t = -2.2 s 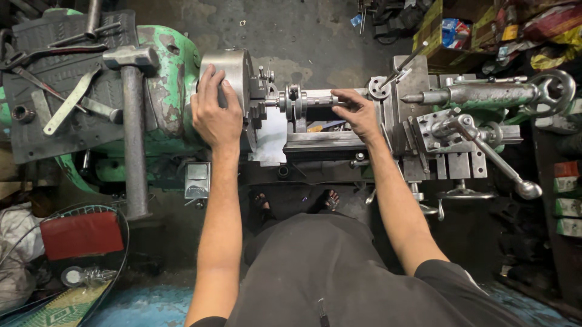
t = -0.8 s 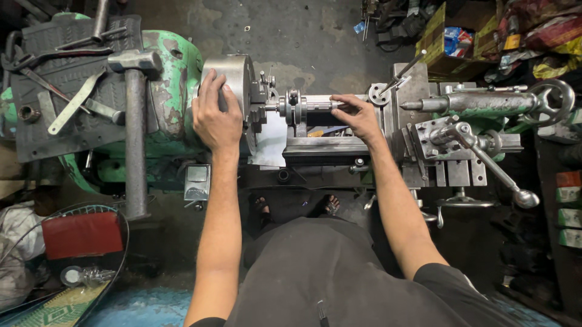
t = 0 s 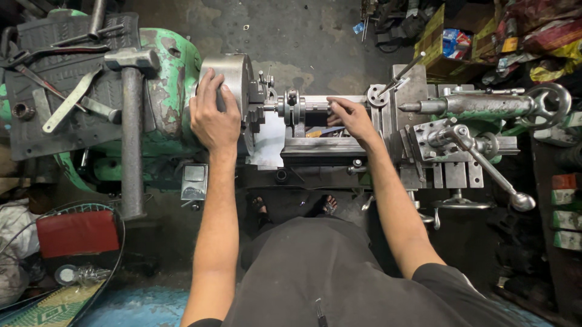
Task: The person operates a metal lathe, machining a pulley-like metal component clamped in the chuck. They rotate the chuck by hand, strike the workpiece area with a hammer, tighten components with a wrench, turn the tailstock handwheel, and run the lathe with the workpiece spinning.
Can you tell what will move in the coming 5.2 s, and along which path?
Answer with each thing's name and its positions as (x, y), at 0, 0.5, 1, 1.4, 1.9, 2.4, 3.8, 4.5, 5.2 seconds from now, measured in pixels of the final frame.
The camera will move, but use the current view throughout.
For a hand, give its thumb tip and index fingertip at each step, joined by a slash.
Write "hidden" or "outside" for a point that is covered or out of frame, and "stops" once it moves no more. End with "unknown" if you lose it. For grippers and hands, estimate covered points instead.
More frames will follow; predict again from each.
round steel lathe chuck: (229, 100) (228, 101) (228, 100) (229, 100) (229, 99) (237, 96) (252, 77) (238, 95) (227, 93)
small splined metal sleeve: (335, 107) (338, 106) (338, 105) (339, 106) (339, 106) (343, 100) (373, 84) (357, 96) (339, 109)
left hand: (224, 88)/(220, 76) (224, 88)/(220, 76) (224, 89)/(221, 77) (224, 89)/(221, 76) (227, 88)/(223, 76) (235, 84)/(230, 72) (275, 66)/(269, 55) (260, 91)/(251, 79) (236, 95)/(229, 82)
right hand: (332, 105)/(327, 100) (332, 116)/(332, 98) (332, 114)/(332, 100) (332, 118)/(332, 99) (333, 117)/(335, 100) (338, 111)/(340, 95) (377, 61)/(373, 101) (379, 88)/(372, 115) (358, 90)/(340, 113)

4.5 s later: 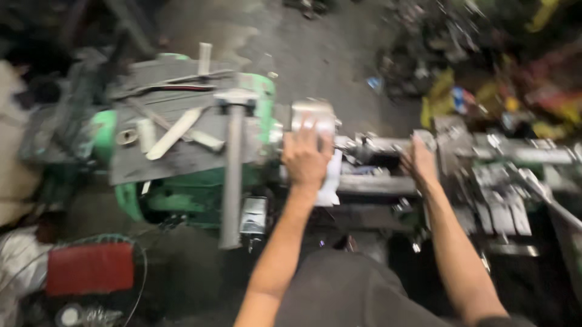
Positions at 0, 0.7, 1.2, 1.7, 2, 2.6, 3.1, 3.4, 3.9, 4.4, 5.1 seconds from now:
small splined metal sleeve: (394, 141) (380, 152) (385, 152) (379, 151) (379, 151) (383, 150) (380, 150) (391, 152) (427, 235) (453, 227) (463, 220)
left hand: (323, 132)/(315, 121) (302, 134)/(297, 122) (295, 133)/(292, 122) (300, 157)/(289, 140) (282, 230)/(281, 224) (330, 243)/(329, 235) (328, 250)/(327, 244) (322, 253)/(320, 247) (317, 252)/(316, 246) (322, 245)/(319, 238) (258, 211)/(249, 203)
right hand: (417, 135)/(409, 159) (399, 136)/(379, 156) (387, 155)/(380, 147) (378, 156)/(375, 136) (401, 148)/(395, 144) (383, 148)/(379, 139) (373, 150)/(371, 140) (373, 150)/(375, 142) (402, 236)/(413, 229) (435, 227)/(456, 221) (363, 231)/(359, 223)

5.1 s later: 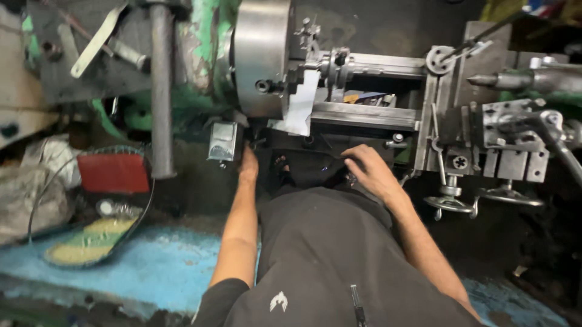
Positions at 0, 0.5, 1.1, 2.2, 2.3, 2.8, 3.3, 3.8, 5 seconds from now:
T-handle chuck key: hidden (278, 171) (259, 96) (283, 165) (284, 167) (285, 168) (296, 165) (298, 159) (298, 155)
left hand: (252, 133)/(244, 125) (280, 175)/(273, 182) (260, 101)/(256, 107) (299, 175)/(290, 170) (305, 176)/(292, 173) (309, 178)/(297, 178) (315, 178)/(301, 175) (317, 173)/(302, 169) (314, 166)/(303, 165)
right hand: (348, 163)/(346, 155) (347, 168)/(345, 162) (326, 161)/(322, 155) (313, 173)/(313, 170) (350, 180)/(341, 159) (372, 152)/(346, 165) (421, 157)/(404, 155) (443, 162)/(424, 155) (428, 135)/(407, 141)

